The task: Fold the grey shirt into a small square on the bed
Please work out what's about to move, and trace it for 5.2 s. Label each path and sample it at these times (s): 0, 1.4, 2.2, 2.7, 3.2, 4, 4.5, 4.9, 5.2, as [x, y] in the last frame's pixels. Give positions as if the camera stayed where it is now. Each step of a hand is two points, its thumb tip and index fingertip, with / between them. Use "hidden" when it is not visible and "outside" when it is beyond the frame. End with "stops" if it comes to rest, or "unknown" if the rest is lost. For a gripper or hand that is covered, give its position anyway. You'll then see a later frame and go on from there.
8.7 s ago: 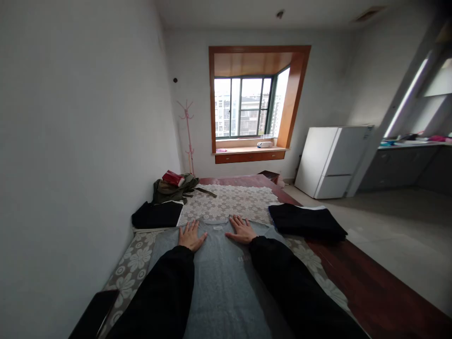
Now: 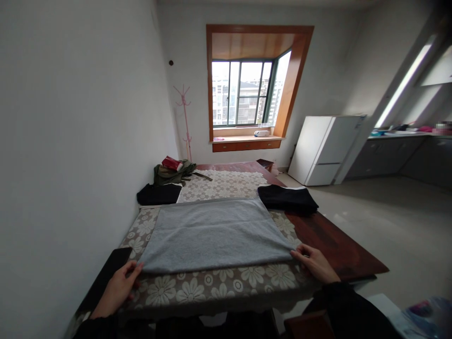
grey T-shirt: [214, 234] [215, 251] [215, 251] [215, 251] [215, 251] [215, 250] [214, 225] stops
left hand: [147, 263]/[142, 268] [175, 253]/[173, 239] [200, 229]/[199, 220] [168, 225]/[165, 217] [170, 282]/[173, 255] [122, 308]/[131, 293] [154, 213]/[153, 213] [161, 215]/[160, 215] [160, 215]/[161, 216]
right hand: [291, 252]/[301, 259] [255, 243]/[255, 229] [223, 225]/[223, 215] [254, 216]/[255, 208] [281, 250]/[276, 236] [315, 276]/[305, 270] unknown

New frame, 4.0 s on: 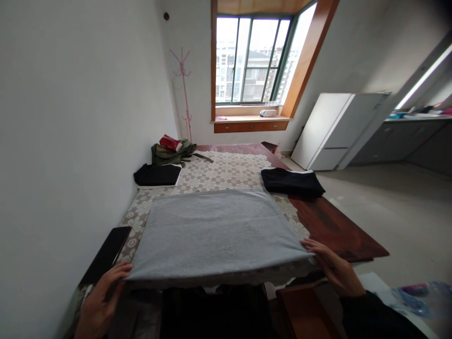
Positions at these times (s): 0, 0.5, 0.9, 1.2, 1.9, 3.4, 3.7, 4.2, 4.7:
grey T-shirt: [215, 233] [214, 207] [214, 208] [214, 208] [214, 208] [214, 208] [214, 208] [208, 209] hidden
left hand: [122, 284]/[130, 271] [151, 195]/[151, 194] [159, 196]/[159, 196] [159, 196]/[159, 197] [214, 209]/[212, 198] [181, 206]/[178, 197] [170, 207]/[163, 200] [159, 213]/[155, 212] unknown

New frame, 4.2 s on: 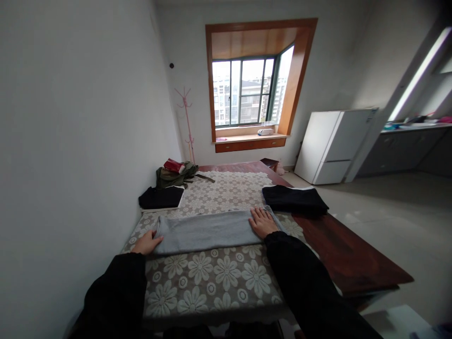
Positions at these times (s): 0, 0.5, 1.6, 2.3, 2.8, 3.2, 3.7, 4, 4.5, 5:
grey T-shirt: [210, 232] hidden [224, 226] [233, 227] [231, 227] [231, 227] [230, 228] [231, 225] [213, 217] [214, 215]
right hand: [252, 220]/[252, 211] [243, 222]/[239, 217] [240, 219]/[238, 214] [253, 219]/[250, 213] [253, 217]/[253, 215] [255, 220]/[259, 211] [255, 223]/[257, 214] [255, 222]/[254, 211] [236, 210]/[235, 201] [238, 212]/[234, 206]

